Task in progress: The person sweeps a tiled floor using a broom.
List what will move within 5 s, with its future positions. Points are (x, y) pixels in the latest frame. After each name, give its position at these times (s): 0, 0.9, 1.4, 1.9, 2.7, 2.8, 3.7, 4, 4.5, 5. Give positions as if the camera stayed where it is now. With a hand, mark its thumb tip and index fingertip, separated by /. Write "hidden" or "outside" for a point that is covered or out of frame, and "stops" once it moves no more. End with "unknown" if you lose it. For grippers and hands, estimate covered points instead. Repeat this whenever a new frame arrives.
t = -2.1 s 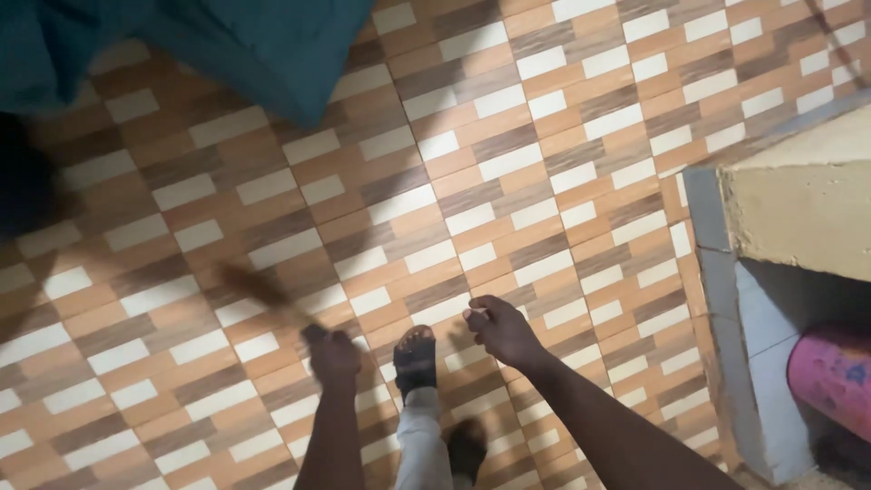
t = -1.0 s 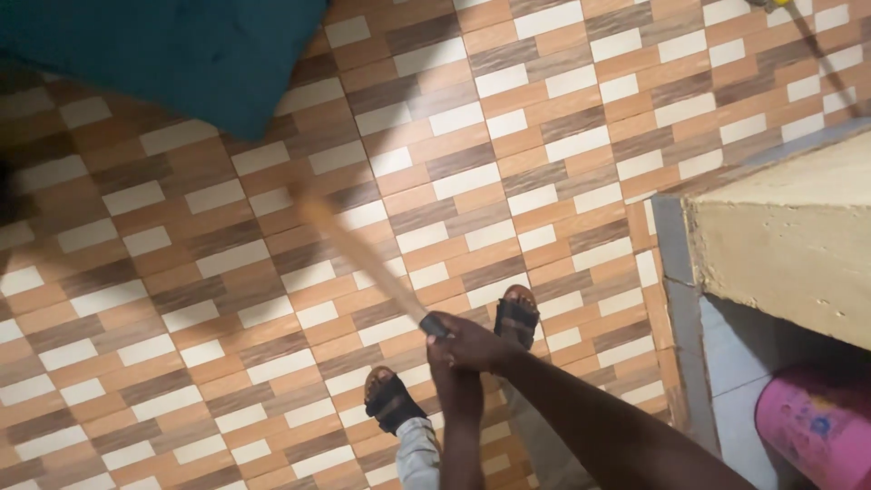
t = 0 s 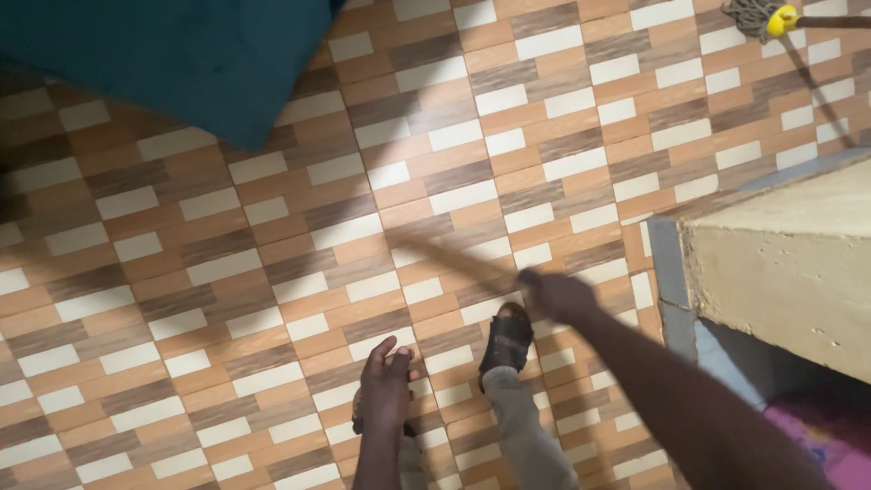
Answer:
short brown straw broom with black grip: (465, 263) (631, 140) (430, 350) (466, 223) (469, 384) (482, 359) outside (439, 467) (459, 415) (568, 263)
left hand: (404, 352)/(395, 342) (419, 357)/(408, 350) (408, 344)/(400, 334) (398, 396)/(399, 387) (517, 453)/(501, 436) (538, 435)/(513, 422) outside (515, 484)/(483, 481) outside outside
right hand: (529, 294)/(523, 287) (625, 197)/(631, 192) (498, 363)/(480, 332) (505, 319)/(511, 279) (575, 382)/(575, 357) (579, 378)/(579, 353) (517, 429)/(519, 410) (508, 450)/(541, 446) (533, 439)/(547, 424) (609, 332)/(605, 300)

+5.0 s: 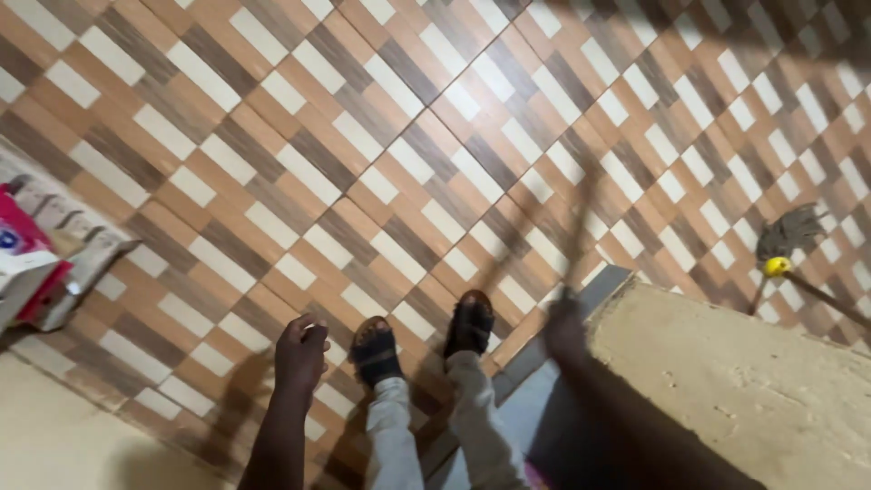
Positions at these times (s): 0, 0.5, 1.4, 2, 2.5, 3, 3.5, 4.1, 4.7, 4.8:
short brown straw broom with black grip: (578, 238) (420, 275) (409, 248) (429, 267) (716, 245) (419, 243) (516, 221) (672, 226) (474, 242) (523, 205)
left hand: (326, 325)/(320, 316) (365, 310)/(358, 301) (332, 300)/(328, 294) (360, 314)/(359, 308) (341, 304)/(337, 296) (388, 302)/(384, 296) (391, 306)/(385, 303) (391, 293)/(381, 290) (409, 316)/(407, 320) (419, 306)/(409, 305)
right hand: (552, 298)/(566, 281) (472, 319)/(472, 302) (464, 295)/(459, 287) (467, 336)/(482, 313) (654, 273)/(642, 280) (465, 298)/(457, 282) (545, 300)/(548, 275) (618, 279)/(628, 273) (496, 312)/(523, 283) (512, 287)/(536, 274)

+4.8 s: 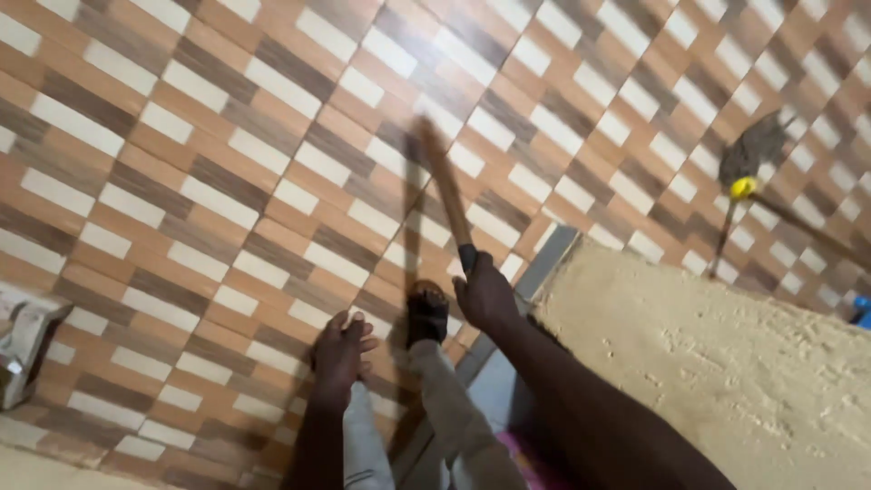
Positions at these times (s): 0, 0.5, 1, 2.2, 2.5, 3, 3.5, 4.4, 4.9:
short brown straw broom with black grip: (449, 197) (233, 290) (332, 261) (183, 258) (155, 244) (228, 213) (266, 232) (226, 235) (344, 136)
left hand: (366, 320)/(362, 318) (280, 319)/(289, 326) (323, 344)/(309, 316) (212, 312)/(204, 303) (196, 314)/(154, 285) (211, 311)/(193, 270) (240, 310)/(222, 270) (310, 316)/(312, 306) (158, 303)/(163, 298)
right hand: (455, 280)/(478, 262) (389, 320)/(402, 289) (355, 295)/(381, 273) (316, 278)/(344, 253) (316, 278)/(342, 257) (329, 275)/(350, 261) (320, 277)/(341, 265) (289, 293)/(308, 272) (350, 210)/(363, 201)

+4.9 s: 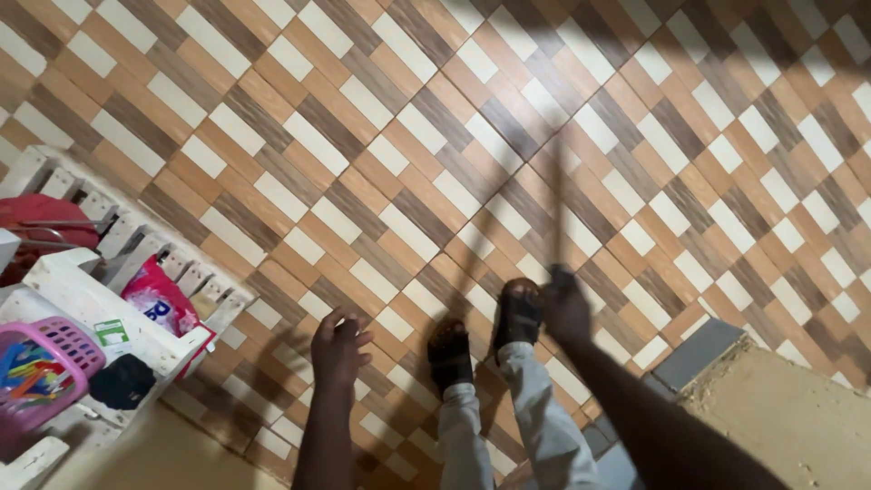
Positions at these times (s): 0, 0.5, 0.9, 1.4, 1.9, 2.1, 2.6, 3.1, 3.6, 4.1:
short brown straw broom with black grip: (559, 211) (493, 202) (432, 276) (661, 184) (643, 201) (680, 184) (601, 246) (469, 289) (536, 208) (278, 280)
left hand: (354, 319)/(350, 311) (397, 294)/(387, 284) (407, 296)/(395, 289) (415, 290)/(400, 280) (433, 284)/(431, 274) (433, 287)/(431, 279) (437, 320)/(433, 313) (470, 290)/(469, 283) (524, 299)/(513, 302) (347, 328)/(345, 318)
right hand: (543, 283)/(553, 276) (486, 260)/(493, 253) (483, 330)/(491, 290) (630, 259)/(637, 252) (632, 243)/(620, 249) (647, 254)/(660, 265) (621, 315)/(627, 310) (540, 311)/(536, 299) (578, 286)/(575, 272) (526, 274)/(535, 267)

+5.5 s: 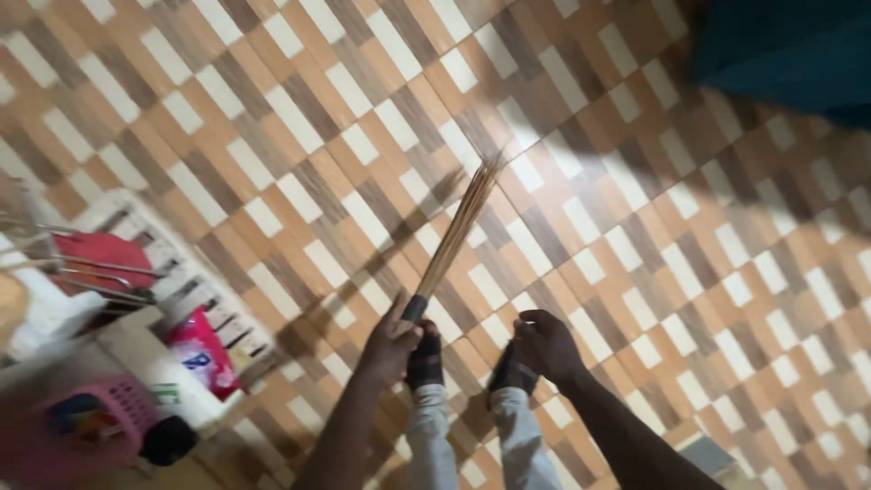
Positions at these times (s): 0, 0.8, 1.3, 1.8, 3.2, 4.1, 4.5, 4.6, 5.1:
short brown straw broom with black grip: (450, 242) (317, 235) (416, 246) (440, 237) (502, 251) (447, 283) (700, 293) (720, 292) (319, 251)
left hand: (412, 325)/(394, 291) (365, 313)/(327, 286) (440, 330)/(404, 298) (456, 363)/(436, 320) (442, 316)/(426, 301) (450, 315)/(437, 302) (436, 311)/(425, 297) (428, 315)/(418, 301) (369, 311)/(371, 318)
right hand: (521, 322)/(519, 318) (496, 323)/(497, 321) (492, 331)/(492, 329) (428, 325)/(438, 320) (531, 325)/(536, 313) (499, 347)/(501, 321) (642, 317)/(642, 319) (644, 316)/(645, 320) (403, 357)/(407, 305)

